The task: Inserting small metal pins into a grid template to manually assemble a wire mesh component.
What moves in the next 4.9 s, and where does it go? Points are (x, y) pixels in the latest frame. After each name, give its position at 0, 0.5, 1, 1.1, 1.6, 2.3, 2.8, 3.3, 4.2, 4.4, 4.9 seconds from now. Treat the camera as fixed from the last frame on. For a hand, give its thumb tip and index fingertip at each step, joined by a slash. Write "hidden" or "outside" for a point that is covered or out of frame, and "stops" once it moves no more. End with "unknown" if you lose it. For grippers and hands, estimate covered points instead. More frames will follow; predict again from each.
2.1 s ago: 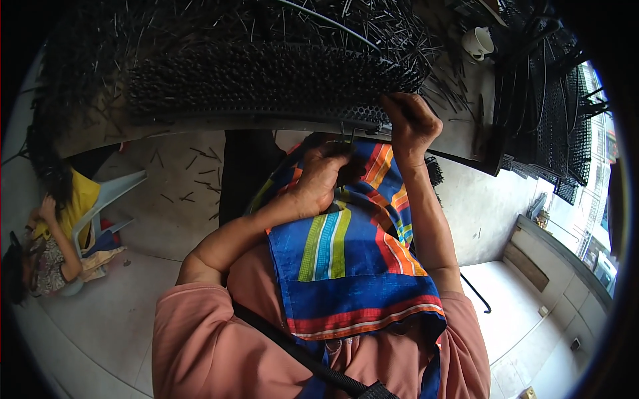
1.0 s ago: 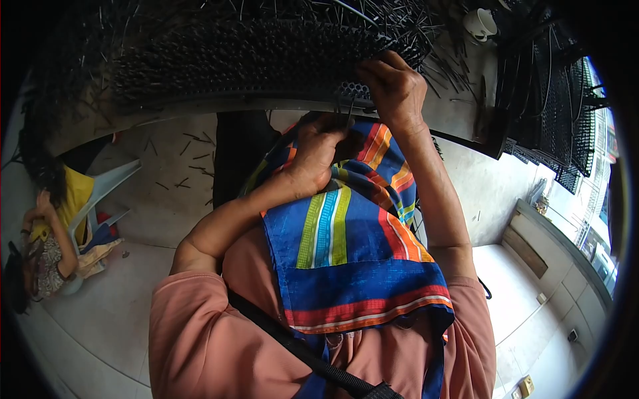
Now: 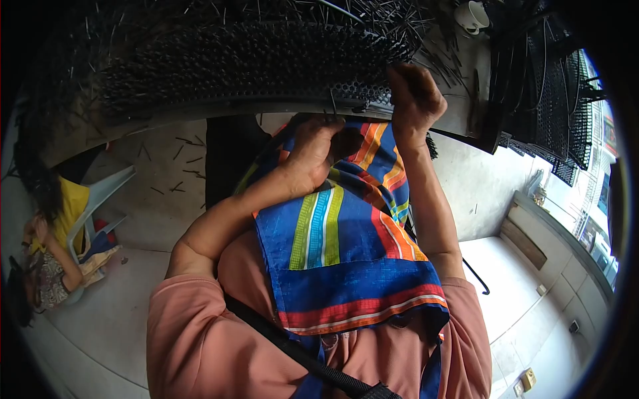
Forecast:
small bunch of dark metal pins: (330, 110) (335, 116) (351, 123) (357, 123) hidden hidden hidden hidden hidden hidden hidden
left hand: (344, 123)/(349, 118) (345, 129)/(351, 122) (351, 130)/(363, 131) (359, 130)/(371, 136) (354, 125)/(357, 122) (347, 122)/(351, 117) outside outside outside outside (178, 6)/(151, 4)
right hand: (389, 72)/(392, 68) (374, 73)/(378, 64) (365, 106)/(367, 96) (364, 114)/(362, 115) (392, 86)/(396, 81) (377, 93)/(377, 87) (372, 118)/(376, 112) (367, 125)/(371, 116) stops

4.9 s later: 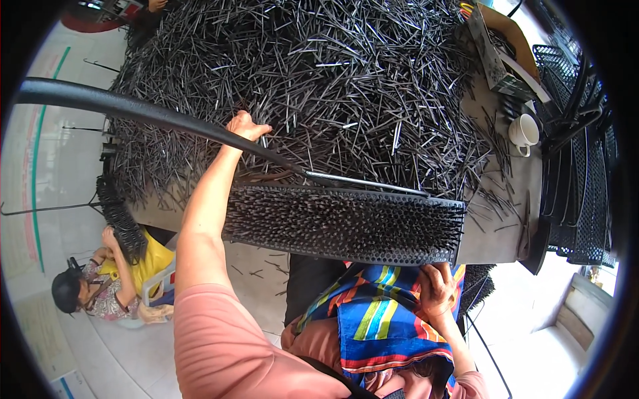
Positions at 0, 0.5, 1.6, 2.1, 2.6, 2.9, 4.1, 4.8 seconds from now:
handful of dark metal pins: (252, 114) (252, 89) (314, 92) (303, 57) (310, 87) (307, 56) (265, 88) (384, 288)
left hand: (269, 131)/(243, 118) (259, 106)/(250, 107) (297, 67)/(298, 69) (326, 52)/(315, 51) (307, 64)/(306, 68) (328, 60)/(333, 62) (288, 78)/(293, 81) (395, 301)/(399, 285)
right hand: (424, 273)/(425, 268) (426, 273)/(426, 268) (358, 124)/(349, 107) (353, 49)/(332, 61) (324, 86)/(326, 101) (339, 63)/(327, 68) (369, 95)/(360, 103) (402, 282)/(401, 284)

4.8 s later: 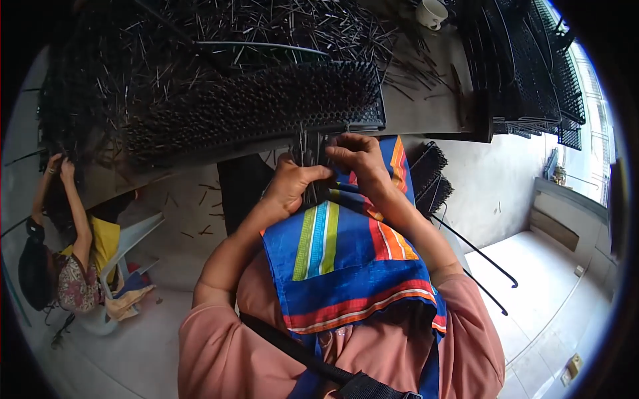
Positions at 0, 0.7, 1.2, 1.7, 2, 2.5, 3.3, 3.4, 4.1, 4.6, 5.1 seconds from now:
handful of dark metal pins: (312, 160) (312, 152) (316, 154) (323, 151) (324, 148) (325, 149) (329, 143) (336, 144) (345, 143) stops
left hand: (329, 171)/(329, 153) (328, 155)/(328, 148) (331, 157)/(332, 155) (338, 154)/(338, 150) (339, 152)/(339, 147) (340, 152)/(341, 148) (351, 154)/(349, 138) (354, 156)/(354, 141) (364, 153)/(356, 144) (362, 155)/(362, 148) (365, 158)/(367, 149)
right hand: (329, 148)/(331, 152) (391, 119)/(391, 117) (370, 102)/(374, 99) (361, 102)/(362, 96) (354, 104)/(353, 100) (356, 108)/(354, 102) (369, 116)/(372, 106) (365, 133)/(366, 124) (401, 96)/(405, 94) (392, 101)/(391, 92) (363, 144)/(366, 145)

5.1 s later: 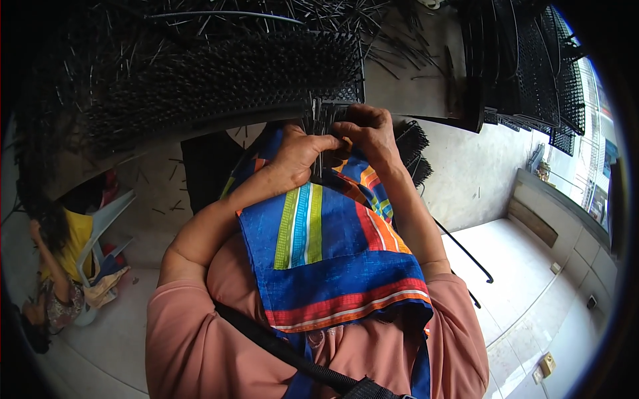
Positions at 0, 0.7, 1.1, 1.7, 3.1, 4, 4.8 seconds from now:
handful of dark metal pins: (321, 127) (312, 126) (313, 124) (315, 123) (302, 135) (269, 140) (268, 136)
left hand: (339, 141)/(342, 130) (328, 139)/(328, 124) (328, 136)/(328, 128) (330, 137)/(330, 121) (320, 149)/(323, 135) (285, 143)/(288, 136) (287, 140)/(286, 133)
right hand: (338, 125)/(341, 126) (365, 80)/(365, 74) (358, 87)/(358, 80) (351, 83)/(349, 73) (329, 132)/(330, 130) (312, 84)/(311, 77) (294, 81)/(293, 73)

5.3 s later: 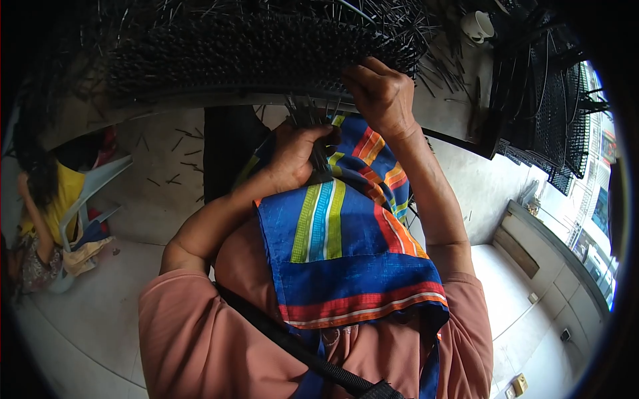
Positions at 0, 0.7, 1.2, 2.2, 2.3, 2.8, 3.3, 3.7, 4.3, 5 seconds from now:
handful of dark metal pins: (312, 120) (323, 121) (327, 135) (321, 124) (321, 123) (330, 125) stops
left hand: (328, 128)/(327, 121) (346, 131)/(346, 120) (340, 149)/(344, 141) (340, 134)/(342, 126) (340, 133)/(342, 125) (356, 138)/(357, 126) (342, 137)/(344, 131) (346, 135)/(346, 128) stops
right hand: (349, 80)/(348, 73) (355, 110)/(355, 108) (383, 83)/(387, 79) (372, 80)/(375, 75) (375, 83)/(378, 77) (363, 118)/(363, 117) (389, 91)/(394, 87) (381, 86)/(384, 78) (378, 83)/(378, 74) (380, 87)/(386, 79)

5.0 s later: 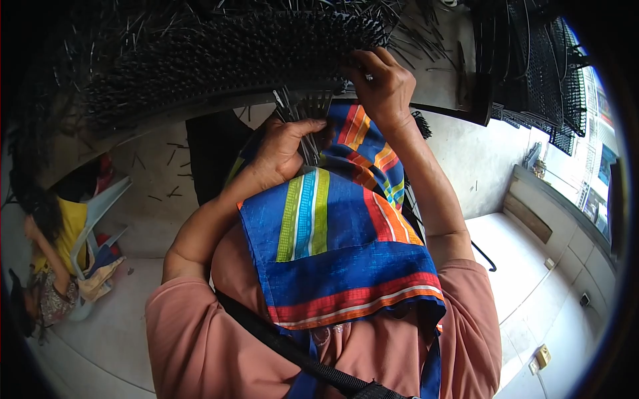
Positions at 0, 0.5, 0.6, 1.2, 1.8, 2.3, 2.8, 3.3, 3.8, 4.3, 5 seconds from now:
handful of dark metal pins: (303, 116) (290, 114) (281, 121) (285, 124) (277, 116) (284, 123) (284, 124) (282, 122) (278, 117) (278, 117) (290, 125)
left hand: (321, 122)/(323, 112) (315, 118)/(316, 107) (307, 121)/(307, 112) (306, 129)/(306, 117) (299, 119)/(299, 107) (300, 126)/(302, 118) (303, 130)/(307, 125) (302, 124)/(300, 110) (296, 117)/(297, 109) (305, 118)/(305, 107) (305, 133)/(308, 122)
right hand: (348, 68)/(354, 59) (338, 88)/(338, 90) (337, 79)/(336, 79) (313, 59)/(314, 53) (304, 99)/(309, 93) (323, 61)/(329, 56) (319, 60)/(319, 53) (306, 71)/(310, 64) (318, 71)/(320, 65) (323, 92)/(324, 90) (322, 67)/(321, 59)

